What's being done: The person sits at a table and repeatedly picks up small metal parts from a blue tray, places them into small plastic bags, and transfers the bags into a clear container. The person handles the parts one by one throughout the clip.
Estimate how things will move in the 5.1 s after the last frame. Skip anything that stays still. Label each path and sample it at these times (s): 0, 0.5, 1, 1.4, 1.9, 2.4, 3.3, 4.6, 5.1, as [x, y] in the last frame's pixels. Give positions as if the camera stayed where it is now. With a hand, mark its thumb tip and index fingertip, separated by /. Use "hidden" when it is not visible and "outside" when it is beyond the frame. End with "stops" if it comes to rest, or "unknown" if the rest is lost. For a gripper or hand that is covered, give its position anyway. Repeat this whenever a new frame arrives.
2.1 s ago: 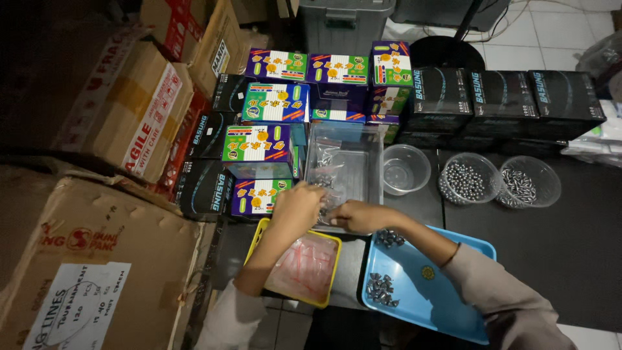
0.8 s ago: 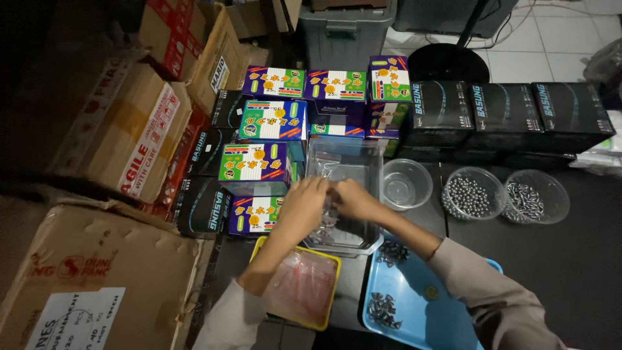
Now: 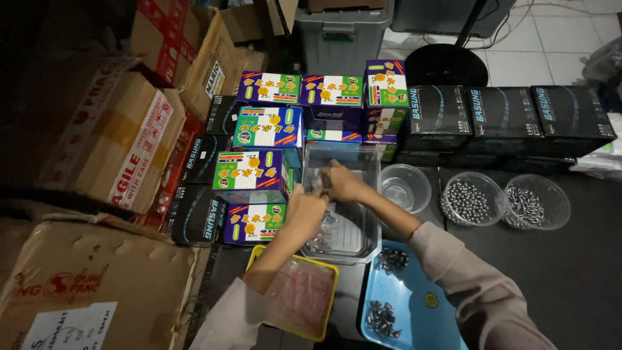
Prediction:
small clear zip bag: hidden hidden hidden hidden [290, 295] [302, 313] outside outside outside
left hand: [317, 209]/[326, 203] [322, 217]/[323, 211] [312, 264]/[314, 250] [313, 320]/[307, 296] [311, 312]/[309, 304] [310, 325]/[303, 306] outside/[390, 341] outside outside
right hand: [323, 191]/[325, 183] [327, 200]/[328, 191] [335, 222]/[325, 205] outside/[341, 341] outside outside outside outside outside

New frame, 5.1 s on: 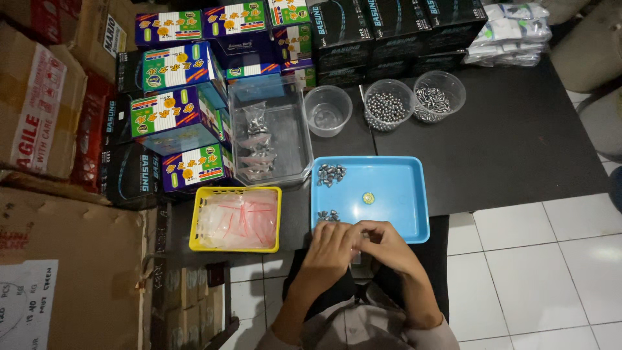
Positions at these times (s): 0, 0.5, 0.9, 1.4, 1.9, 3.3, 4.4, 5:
small clear zip bag: [355, 248] [359, 237] [355, 243] [358, 246] [348, 242] [329, 258] [350, 221] [335, 211]
left hand: [354, 244]/[360, 226] [356, 251]/[356, 241] [371, 264]/[360, 225] [351, 242]/[348, 246] [340, 246]/[332, 247] [348, 276]/[344, 256] [367, 213]/[357, 215] [352, 200]/[344, 201]
right hand: [349, 241]/[347, 244] [347, 247]/[346, 217] [356, 237]/[354, 219] [355, 238]/[362, 230] [352, 244]/[358, 247] [341, 268]/[339, 274] [373, 216]/[384, 212] [357, 233]/[353, 223]

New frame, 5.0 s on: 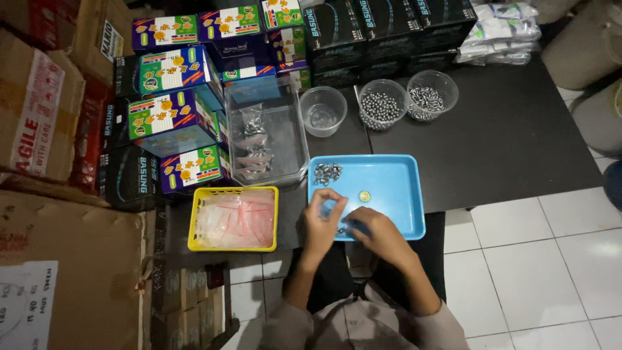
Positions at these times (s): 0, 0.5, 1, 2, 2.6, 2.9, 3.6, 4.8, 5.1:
blue plastic tray: [365, 196] [365, 196] [365, 196] [365, 196] [365, 196] [365, 196] [367, 196] [409, 190] [409, 190]
small clear zip bag: [328, 210] [325, 212] [348, 218] [322, 220] [355, 222] [360, 232] [354, 240] [317, 221] [324, 217]
left hand: [345, 199]/[337, 200] [343, 202]/[333, 203] [364, 211]/[356, 212] [339, 209]/[330, 212] [371, 217]/[364, 217] [377, 236]/[367, 224] [371, 243]/[366, 231] [326, 208]/[324, 197] [318, 210]/[301, 186]
right hand: [350, 231]/[347, 221] [351, 234]/[345, 227] [374, 214]/[372, 211] [344, 224]/[346, 213] [374, 207]/[375, 206] [349, 205]/[343, 199] [343, 221]/[334, 210] [387, 224]/[372, 204] [386, 217]/[378, 205]

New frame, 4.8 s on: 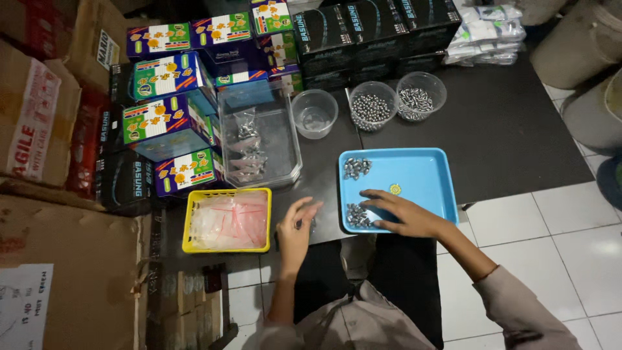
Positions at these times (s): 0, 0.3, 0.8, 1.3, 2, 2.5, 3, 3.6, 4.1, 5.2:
small clear zip bag: [305, 222] [313, 219] stops
left hand: [314, 209]/[312, 198] [307, 211]/[290, 189] [333, 210]/[327, 212] [332, 212]/[323, 214] [332, 208]/[321, 215] [333, 219]/[324, 215] [331, 208]/[322, 215] [333, 216]/[324, 214] [333, 210]/[325, 216] [331, 208]/[322, 215]
right hand: [373, 224]/[359, 204] [374, 217]/[366, 205] [368, 220]/[367, 208] [323, 212]/[324, 203] [357, 214]/[356, 204] [319, 222]/[316, 216] [346, 209]/[349, 204] [320, 222]/[320, 219] [351, 210]/[351, 206] [358, 218]/[357, 211]

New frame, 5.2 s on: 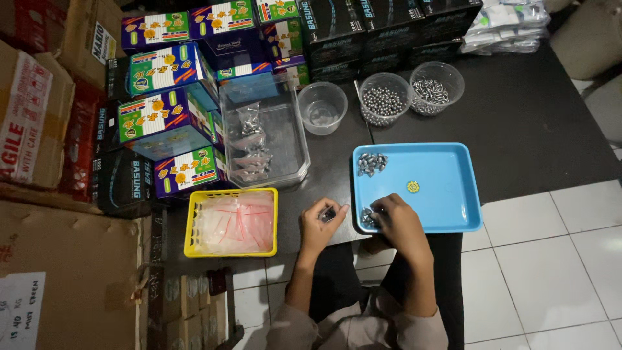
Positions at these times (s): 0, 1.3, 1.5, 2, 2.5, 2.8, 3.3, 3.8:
right hand: [375, 217]/[373, 210] [376, 209]/[374, 193] [370, 217]/[372, 210] [364, 217]/[365, 205] [366, 218]/[369, 200] [366, 218]/[369, 200] [357, 207]/[358, 207] [362, 216]/[368, 216]

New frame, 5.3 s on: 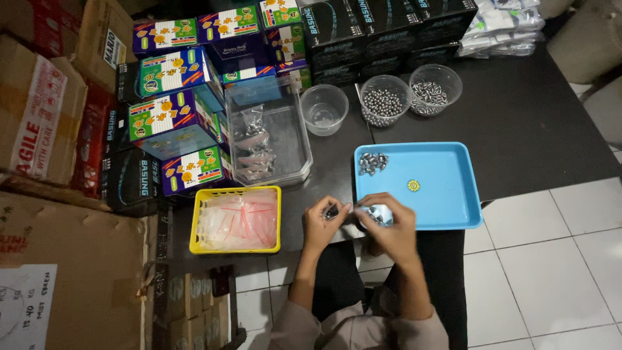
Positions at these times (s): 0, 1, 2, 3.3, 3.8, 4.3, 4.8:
right hand: [353, 212]/[360, 206] [359, 209]/[360, 204] [366, 219]/[366, 210] [363, 211]/[365, 209] [383, 209]/[384, 200] [366, 219]/[370, 217] [360, 205]/[360, 202]

